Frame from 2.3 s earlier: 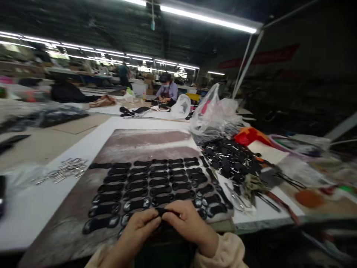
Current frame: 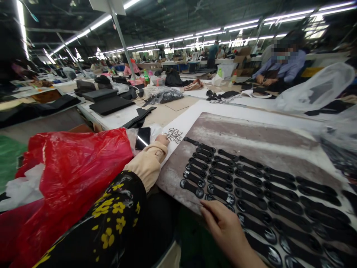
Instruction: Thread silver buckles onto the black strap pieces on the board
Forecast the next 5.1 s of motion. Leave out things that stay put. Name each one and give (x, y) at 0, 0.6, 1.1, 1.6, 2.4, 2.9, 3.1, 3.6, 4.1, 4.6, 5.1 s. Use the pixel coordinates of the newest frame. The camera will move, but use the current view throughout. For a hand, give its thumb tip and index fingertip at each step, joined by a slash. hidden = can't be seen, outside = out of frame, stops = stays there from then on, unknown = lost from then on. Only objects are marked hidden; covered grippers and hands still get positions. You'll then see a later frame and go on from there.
black strap piece: (192, 188) (192, 188) (185, 190) (228, 192) (263, 213) (263, 225) (266, 229) (256, 213) (252, 212) (252, 214) (265, 218)
silver rectangular buckle: hidden (163, 152) (166, 150) (195, 168) hidden hidden hidden hidden (235, 204) (249, 215) (271, 224)
left hand: (172, 135)/(169, 134) (166, 152)/(165, 149) (167, 150)/(168, 148) (195, 162)/(201, 161) (254, 201)/(258, 199) (274, 226)/(276, 220) (277, 224)/(278, 224) (273, 218)/(271, 218) (232, 180)/(246, 188) (262, 205)/(238, 181) (267, 223)/(271, 192)
right hand: (204, 208)/(198, 203) (193, 192)/(192, 188) (192, 191)/(189, 193) (227, 186)/(225, 186) (270, 212)/(271, 220) (271, 229)/(276, 237) (269, 230)/(269, 235) (264, 222)/(252, 219) (265, 226)/(257, 221) (257, 222)/(247, 219) (275, 232)/(271, 227)

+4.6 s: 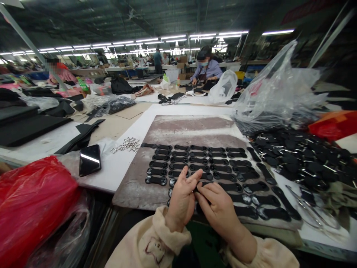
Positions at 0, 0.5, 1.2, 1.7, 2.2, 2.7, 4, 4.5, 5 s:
black strap piece: (198, 189) (203, 188) (202, 190) (203, 190) (204, 188) (211, 186) (207, 183) (208, 182) (207, 185)
silver rectangular buckle: (195, 191) (202, 190) (203, 190) (203, 192) (197, 191) (208, 194) stops
left hand: (198, 179)/(187, 167) (198, 190)/(199, 167) (205, 190)/(204, 183) (207, 192)/(206, 184) (206, 192)/(197, 177) (212, 196)/(208, 178) (211, 188)/(208, 188) (209, 186)/(207, 181) (206, 186)/(205, 180)
right hand: (199, 193)/(194, 194) (206, 194)/(203, 192) (206, 196)/(211, 172) (204, 197)/(216, 169) (200, 202)/(217, 166) (216, 188)/(226, 165) (213, 186)/(209, 177) (215, 184)/(210, 179) (213, 185)/(209, 182)

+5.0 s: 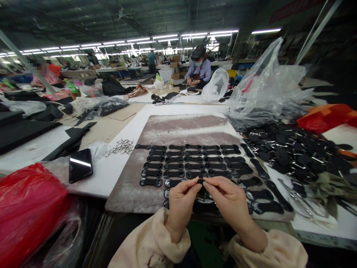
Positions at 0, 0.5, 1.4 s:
left hand: (201, 185)/(199, 179) (199, 184)/(199, 180) (208, 192)/(210, 198)

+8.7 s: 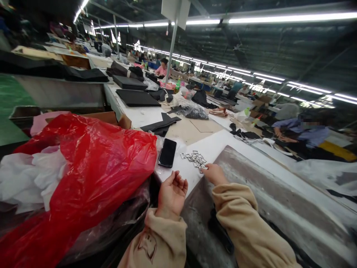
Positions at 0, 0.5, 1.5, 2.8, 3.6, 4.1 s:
black strap piece: (217, 176) (217, 176) (217, 176) (248, 219) outside outside
silver rectangular buckle: hidden (202, 168) (189, 182) (209, 197) outside hidden
left hand: (175, 173)/(177, 172) (174, 173)/(176, 173) (185, 176)/(186, 174) (210, 185)/(215, 187) outside outside
right hand: (202, 169)/(205, 169) (201, 170)/(205, 169) (214, 168)/(213, 168) (257, 225)/(257, 222) outside outside

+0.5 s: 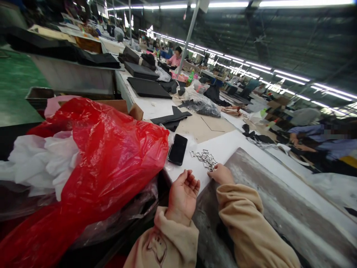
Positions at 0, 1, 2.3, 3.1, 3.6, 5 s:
black strap piece: (227, 180) (227, 180) (274, 238) outside outside outside
silver rectangular buckle: (211, 169) (201, 184) (224, 205) outside hidden outside
left hand: (186, 172)/(188, 173) (197, 177)/(199, 174) (227, 191)/(232, 195) outside outside unknown
right hand: (210, 171)/(214, 170) (229, 172)/(226, 171) (283, 246)/(286, 245) outside outside outside

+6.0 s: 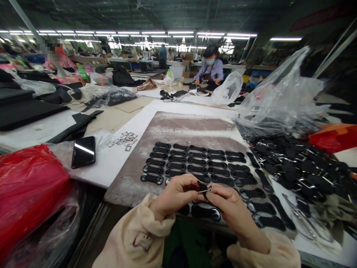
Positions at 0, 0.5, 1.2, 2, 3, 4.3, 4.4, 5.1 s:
black strap piece: (204, 188) (207, 181) (204, 184) (198, 184) (206, 185) (205, 178) stops
silver rectangular buckle: (204, 191) (209, 183) (208, 187) (202, 187) (203, 186) (205, 191) stops
left hand: (205, 196)/(206, 194) (206, 190)/(205, 191) (204, 191)/(208, 179) (203, 185)/(203, 180) (208, 188)/(202, 180) (207, 183)/(203, 179) stops
right hand: (206, 194)/(202, 201) (211, 188)/(208, 185) (205, 193)/(215, 182) (205, 188)/(215, 165) (201, 197)/(214, 166) (212, 183)/(209, 174) stops

